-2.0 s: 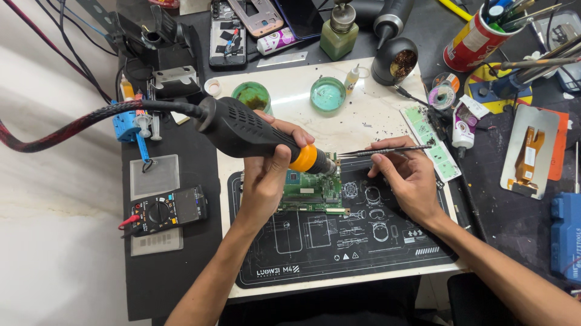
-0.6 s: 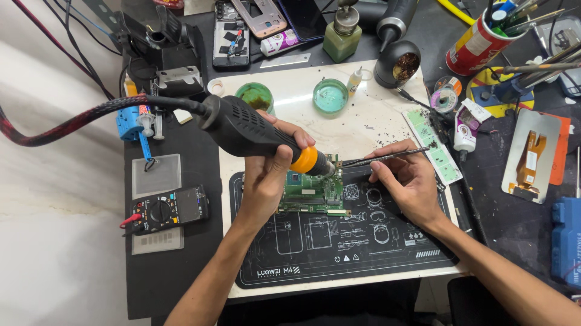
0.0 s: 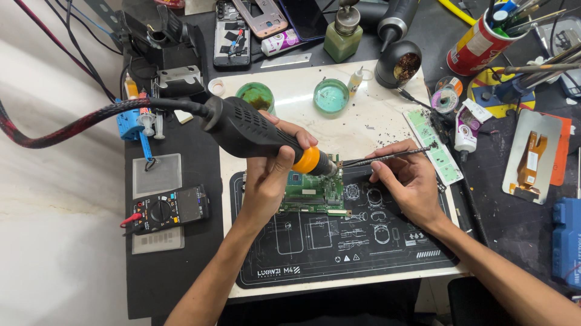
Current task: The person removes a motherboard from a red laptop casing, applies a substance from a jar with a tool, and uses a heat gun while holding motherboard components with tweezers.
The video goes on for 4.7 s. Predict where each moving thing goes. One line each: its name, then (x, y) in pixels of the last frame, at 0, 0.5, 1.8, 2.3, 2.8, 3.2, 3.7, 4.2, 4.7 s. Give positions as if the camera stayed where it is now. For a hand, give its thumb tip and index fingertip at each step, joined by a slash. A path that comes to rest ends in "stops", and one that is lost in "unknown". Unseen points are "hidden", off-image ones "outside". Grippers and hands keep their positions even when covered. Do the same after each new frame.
dark metal tweezers: (386, 158) (386, 158) (380, 168) (380, 168) (379, 168) (383, 166) stops
right hand: (377, 166)/(379, 155) (378, 166)/(379, 155) (367, 179)/(366, 166) (368, 178)/(366, 166) (368, 179)/(367, 166) (372, 176)/(373, 161) stops

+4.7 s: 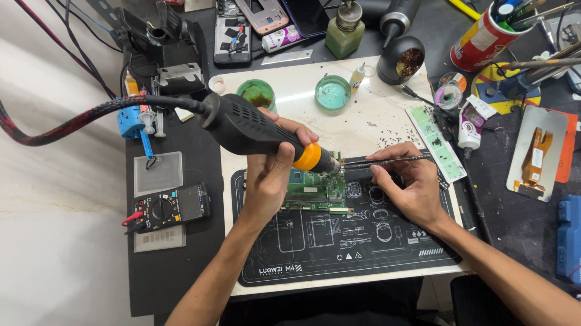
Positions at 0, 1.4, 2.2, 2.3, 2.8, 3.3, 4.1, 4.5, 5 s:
right hand: (375, 172)/(377, 158) (375, 172)/(377, 158) (375, 172)/(377, 159) (375, 172)/(377, 159) (375, 172)/(378, 159) (371, 175)/(369, 163) stops

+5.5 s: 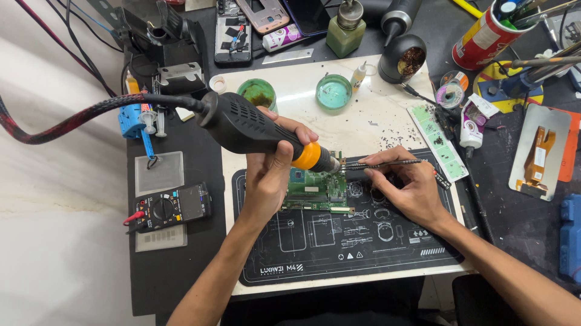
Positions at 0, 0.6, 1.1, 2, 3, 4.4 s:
dark metal tweezers: (381, 165) (382, 165) (382, 165) (382, 165) (382, 165) (483, 139)
right hand: (371, 175)/(370, 163) (371, 175)/(369, 163) (371, 175)/(369, 163) (370, 175)/(369, 164) (372, 174)/(370, 163) (467, 150)/(468, 140)

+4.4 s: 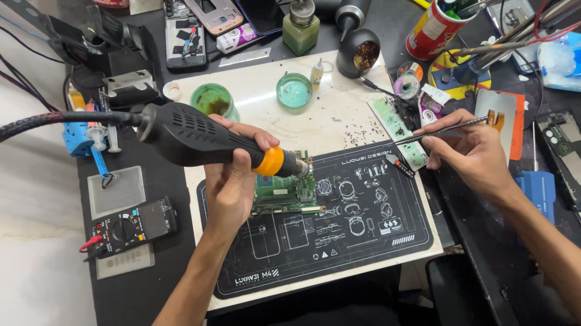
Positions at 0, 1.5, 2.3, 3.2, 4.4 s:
dark metal tweezers: (442, 130) (454, 127) (441, 128) (439, 128) (361, 148)
right hand: (429, 142)/(430, 132) (445, 137)/(445, 127) (430, 139)/(429, 129) (429, 141)/(428, 129) (353, 156)/(356, 145)

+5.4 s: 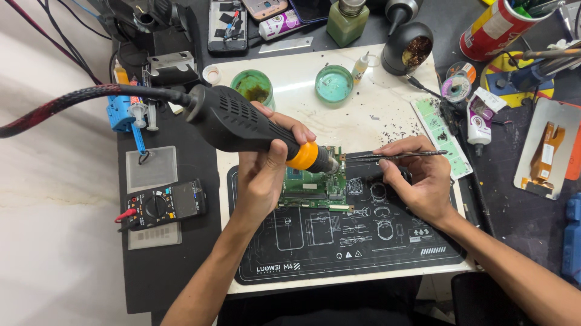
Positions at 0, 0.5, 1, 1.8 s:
dark metal tweezers: (396, 157) (395, 156) (395, 157) (382, 167)
right hand: (384, 166)/(388, 153) (384, 165)/(388, 152) (381, 167)/(385, 154) (370, 176)/(370, 163)

